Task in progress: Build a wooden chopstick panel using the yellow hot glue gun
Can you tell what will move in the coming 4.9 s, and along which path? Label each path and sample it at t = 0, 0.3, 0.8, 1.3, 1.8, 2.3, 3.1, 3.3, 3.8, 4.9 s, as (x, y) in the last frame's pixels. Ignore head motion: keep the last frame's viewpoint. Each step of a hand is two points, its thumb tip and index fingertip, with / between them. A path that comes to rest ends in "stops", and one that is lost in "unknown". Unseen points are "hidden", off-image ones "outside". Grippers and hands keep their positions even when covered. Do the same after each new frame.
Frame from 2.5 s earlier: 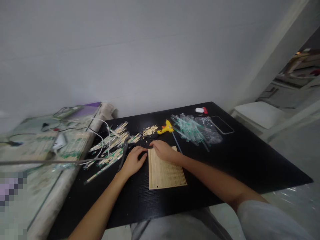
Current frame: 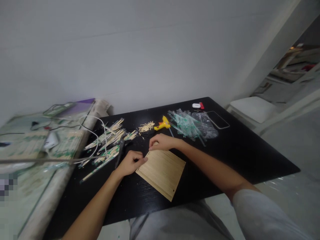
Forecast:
wooden chopstick panel: (162, 172) (159, 171) (158, 162) (159, 162) (160, 164) stops
left hand: (148, 157)/(137, 165) (147, 152)/(142, 160) (142, 148)/(139, 158) (141, 148)/(137, 156) (141, 147)/(142, 149) (144, 150)/(139, 158) (144, 150)/(140, 157) (143, 151)/(139, 158) (141, 155)/(140, 158) (142, 155)/(141, 158)
right hand: (150, 149)/(151, 150) (147, 144)/(145, 144) (148, 139)/(152, 147) (148, 140)/(151, 146) (147, 143)/(151, 147) (145, 147)/(150, 149) stops

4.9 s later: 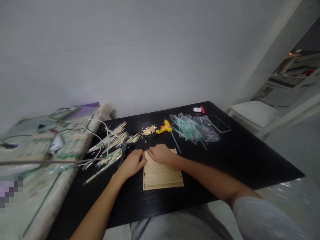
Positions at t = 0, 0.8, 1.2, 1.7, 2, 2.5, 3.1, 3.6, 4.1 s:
left hand: (144, 158)/(143, 161) (139, 155)/(138, 157) (143, 151)/(139, 158) (146, 155)/(143, 160) (145, 155)/(143, 160) (140, 149)/(137, 154) (142, 156)/(142, 159) (140, 156)/(139, 157) (145, 153)/(142, 159)

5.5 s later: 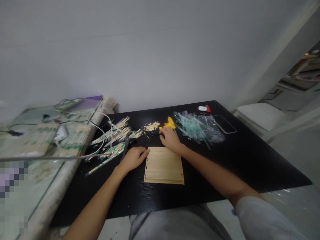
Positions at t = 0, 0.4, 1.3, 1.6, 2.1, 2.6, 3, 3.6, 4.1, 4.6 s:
wooden chopstick panel: (164, 165) (163, 165) (163, 165) (163, 166) (163, 166) (164, 166) (163, 165) (163, 164) (162, 164) (164, 154)
yellow hot glue gun: (170, 124) (168, 125) (166, 125) (159, 122) (140, 136) (137, 139) (137, 139) (142, 139) (141, 132) (136, 148)
clear green chopstick wrapper: hidden hidden (167, 143) (167, 143) (167, 140) (173, 134) (183, 138) stops
left hand: (149, 150)/(144, 158) (149, 151)/(144, 158) (149, 151)/(145, 159) (142, 144)/(142, 140) (139, 145)/(140, 136) (140, 144)/(141, 141) (139, 141)/(141, 143) (146, 138)/(145, 148) (146, 135)/(139, 143) (141, 152)/(132, 157)
right hand: (161, 136)/(159, 134) (172, 128)/(174, 122) (167, 122)/(170, 128) (164, 123)/(165, 127) (144, 150)/(145, 151) (170, 147)/(171, 146) (161, 164)/(160, 150) (157, 188)/(154, 161) (161, 185)/(154, 167) (166, 167)/(159, 161)

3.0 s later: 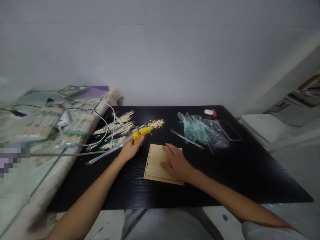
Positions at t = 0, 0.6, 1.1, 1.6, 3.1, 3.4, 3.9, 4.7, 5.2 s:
wooden chopstick panel: (165, 164) (164, 163) (164, 163) (166, 153) (167, 154) (162, 159) (159, 161) (165, 151) (174, 161)
yellow hot glue gun: (142, 134) (146, 135) (148, 128) (141, 143) (146, 147) (147, 135) (148, 131) (153, 128) (143, 136)
left hand: (143, 136)/(144, 139) (150, 135)/(147, 144) (151, 131)/(142, 138) (144, 148)/(135, 151) (148, 155)/(136, 155) (150, 141)/(139, 144) (154, 135)/(148, 138) (156, 131)/(154, 139) (146, 137)/(143, 146)
right hand: (162, 162)/(162, 148) (156, 185)/(155, 158) (160, 183)/(155, 165) (167, 166)/(160, 159) (157, 146)/(161, 137) (159, 147)/(166, 139) (158, 159)/(167, 143) (169, 143)/(168, 142) (175, 146)/(172, 145)

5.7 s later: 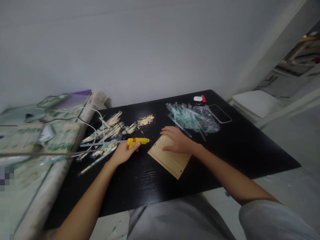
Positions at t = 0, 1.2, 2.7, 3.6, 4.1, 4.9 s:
yellow hot glue gun: (137, 142) (136, 110) (140, 136) (139, 134) stops
left hand: (139, 143)/(137, 150) (139, 110)/(141, 120) (146, 141)/(133, 146) (144, 137)/(130, 143) (145, 138)/(130, 144) (147, 136)/(132, 143)
right hand: (163, 149)/(160, 134) outside (172, 189)/(157, 168) (148, 165)/(150, 164) stops

